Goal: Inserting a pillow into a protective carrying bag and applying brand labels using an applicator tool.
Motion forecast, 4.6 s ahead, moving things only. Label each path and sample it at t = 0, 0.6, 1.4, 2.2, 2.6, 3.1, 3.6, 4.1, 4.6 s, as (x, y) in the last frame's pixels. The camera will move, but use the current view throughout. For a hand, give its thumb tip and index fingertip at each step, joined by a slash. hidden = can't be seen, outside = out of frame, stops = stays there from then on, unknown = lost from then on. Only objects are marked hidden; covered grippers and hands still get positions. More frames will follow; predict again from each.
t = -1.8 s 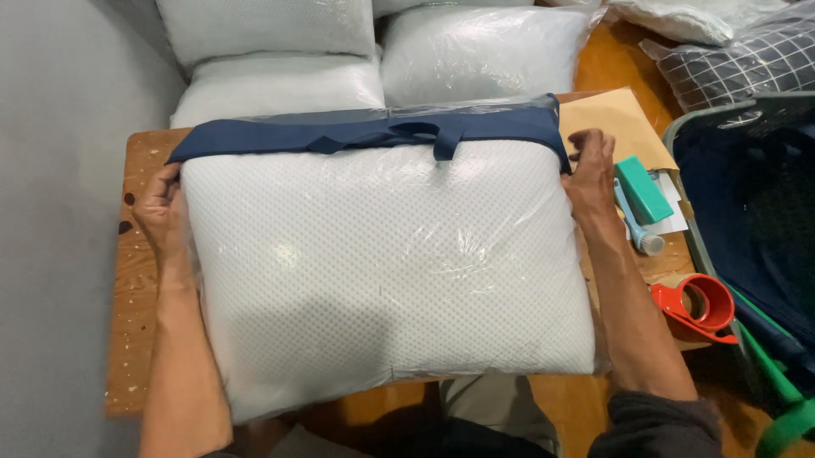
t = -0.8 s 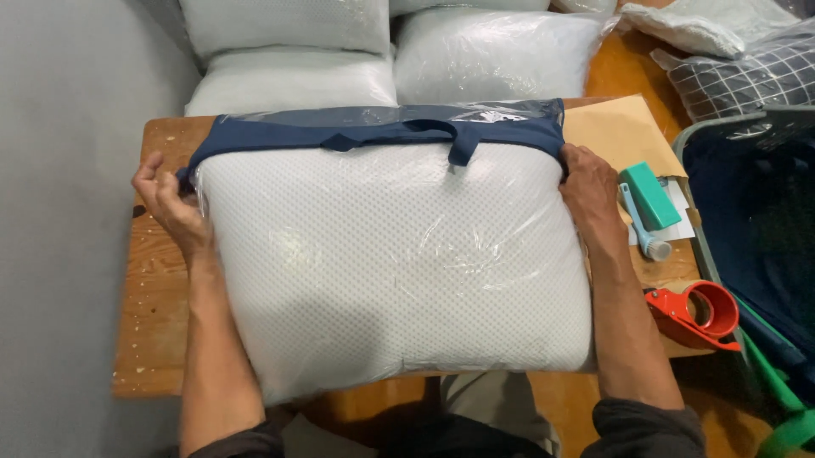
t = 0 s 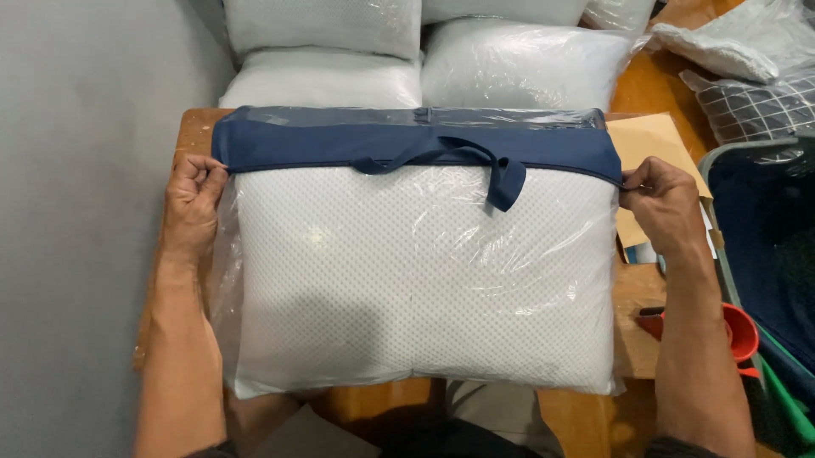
clear carrying bag with navy trim and handles: (415, 140) (421, 138) (423, 164) (428, 170) (424, 175) (418, 183) (430, 179) (437, 175) (425, 168)
left hand: (220, 167)/(219, 172) (285, 186)/(251, 175) (246, 183)/(221, 179) (249, 228)/(258, 209) (232, 212)/(241, 196) (222, 243)/(231, 251) (218, 253)/(210, 229) (461, 328)/(437, 225) (457, 317)/(426, 222)
right hand: (626, 199)/(626, 194) (546, 171)/(576, 166) (498, 283)/(488, 259) (473, 304)/(506, 273) (478, 311)/(511, 283) (488, 314)/(524, 289) (471, 292)/(508, 269) (618, 260)/(619, 250) (586, 195)/(583, 184)

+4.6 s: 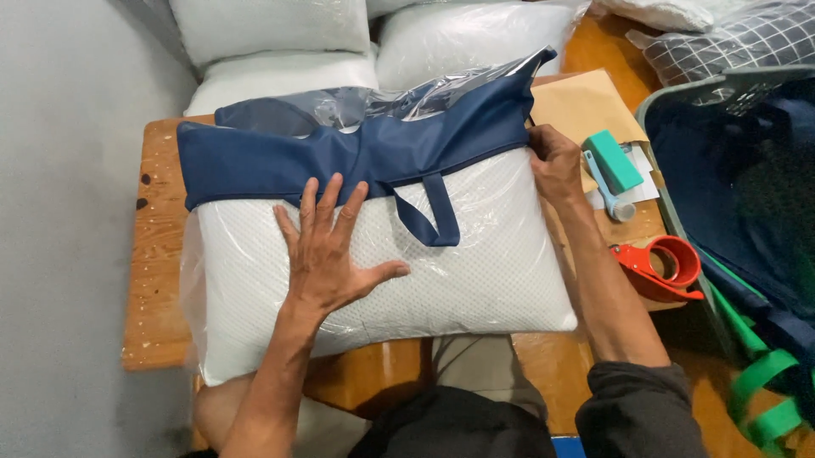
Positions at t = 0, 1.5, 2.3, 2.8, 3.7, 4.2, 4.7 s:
clear carrying bag with navy trim and handles: (364, 140) (369, 163) (372, 153) (348, 154) (354, 155) (357, 158) (363, 171)
left hand: (407, 273)/(364, 186) (393, 253)/(343, 197) (203, 213)/(193, 213) (205, 270)/(200, 266) (250, 260)/(203, 224) (254, 253)/(217, 252) (241, 265)/(214, 245)
right hand: (526, 150)/(521, 140) (333, 313)/(333, 209) (347, 322)/(303, 247) (359, 268)/(356, 210) (545, 187)/(536, 159) (541, 198)/(534, 188) (545, 209)/(536, 202)

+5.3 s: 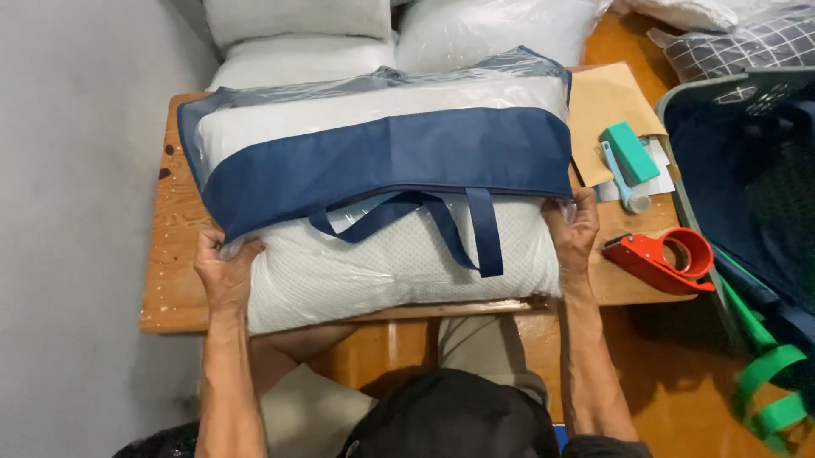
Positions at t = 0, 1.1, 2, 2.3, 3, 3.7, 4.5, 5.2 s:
white plastic-wrapped pillow: (388, 201) (389, 202) (389, 195) (385, 187) (385, 183) (381, 184) (381, 177) (380, 169)
left hand: (255, 242)/(224, 243) (242, 251)/(230, 259) (226, 251)/(237, 250) (232, 253)/(248, 240) (239, 275)/(237, 259) (233, 266)/(238, 264) (250, 257)/(228, 254) (224, 272)/(193, 236)
right hand: (542, 203)/(561, 199) (536, 218)/(559, 213) (297, 296)/(257, 298) (297, 258)/(257, 251) (411, 279)/(407, 247) (522, 215)/(541, 199) (523, 204)/(540, 205) (533, 260)/(553, 193)

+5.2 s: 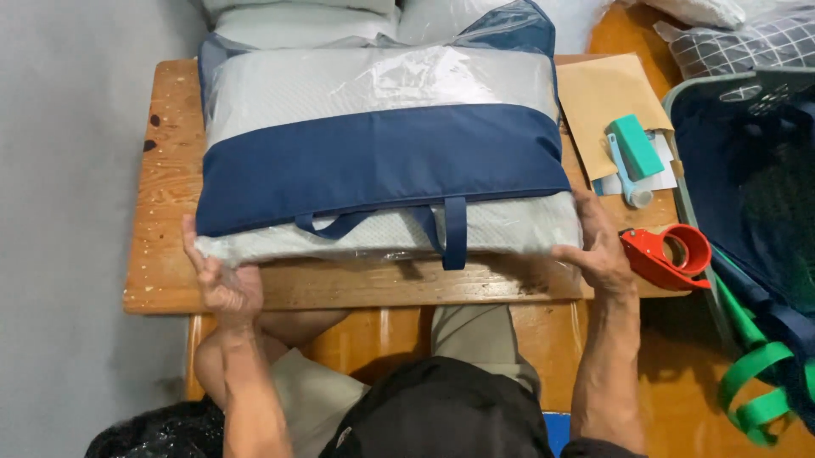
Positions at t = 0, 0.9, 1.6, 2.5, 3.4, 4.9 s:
white plastic-wrapped pillow: (385, 153) (386, 147) (389, 152) (385, 141) (387, 127) (374, 137)
clear carrying bag with navy trim and handles: (382, 127) (387, 126) (388, 134) (385, 129) (380, 107) (374, 124)
left hand: (215, 254)/(181, 215) (242, 228)/(224, 222) (254, 252)/(205, 239) (251, 257)/(230, 248) (303, 238)/(277, 233) (224, 248)/(185, 241)
right hand: (538, 253)/(561, 186) (559, 187)/(572, 198) (527, 216)/(561, 198) (476, 246)/(490, 233) (411, 223)/(414, 208) (376, 315)/(361, 284)

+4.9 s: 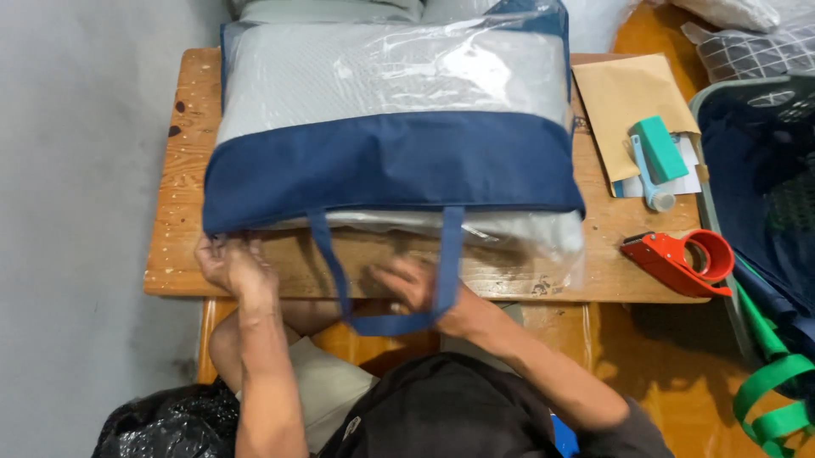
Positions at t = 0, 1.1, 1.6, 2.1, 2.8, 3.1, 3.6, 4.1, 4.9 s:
white plastic-wrapped pillow: (395, 130) (386, 124) (394, 117) (396, 115) (394, 108) (392, 109) (392, 113) (390, 108) (396, 101)
left hand: (244, 234)/(206, 225) (507, 234)/(517, 232) (491, 282)/(485, 249) (227, 239)/(173, 233) (209, 241)/(212, 235) (232, 233)/(200, 233) (450, 232)/(449, 239) (504, 206)/(503, 187) (418, 215)/(428, 206)
right hand: (392, 304)/(379, 273) (555, 229)/(545, 221) (535, 238)/(568, 240) (354, 263)/(352, 242) (275, 218)/(272, 213) (329, 248)/(310, 244) (559, 256)/(576, 255) (570, 254)/(570, 230) (485, 217)/(488, 213)

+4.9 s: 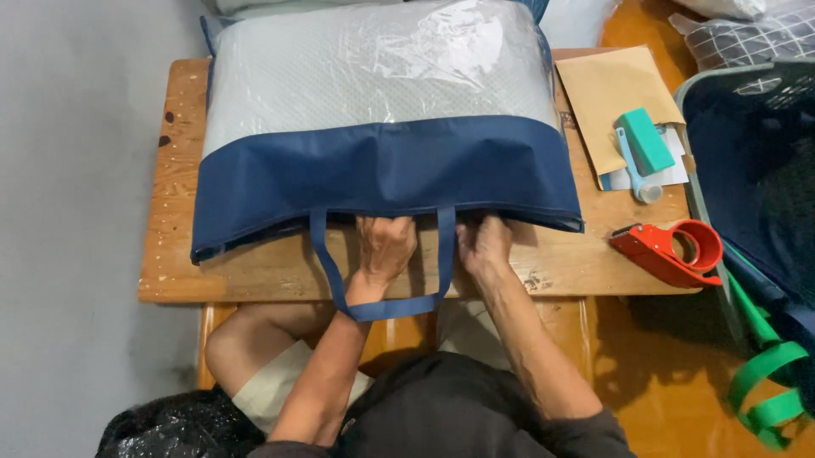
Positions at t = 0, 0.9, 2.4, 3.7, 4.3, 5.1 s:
white plastic-wrapped pillow: (379, 104) (381, 107) (385, 148) (390, 142) (396, 124) (388, 127)
clear carrying bag with navy trim and handles: (382, 117) (386, 125) (389, 167) (393, 162) (398, 144) (387, 147)
left hand: (405, 217)/(415, 208) (402, 236)/(396, 247) (361, 197)/(308, 122) (266, 168)/(195, 147) (259, 110)/(200, 77) (380, 85)/(334, 39)
right hand: (474, 216)/(478, 212) (432, 310)/(437, 322) (456, 157)/(490, 84) (513, 141)/(566, 96) (509, 83)/(546, 45) (467, 40)/(506, 23)

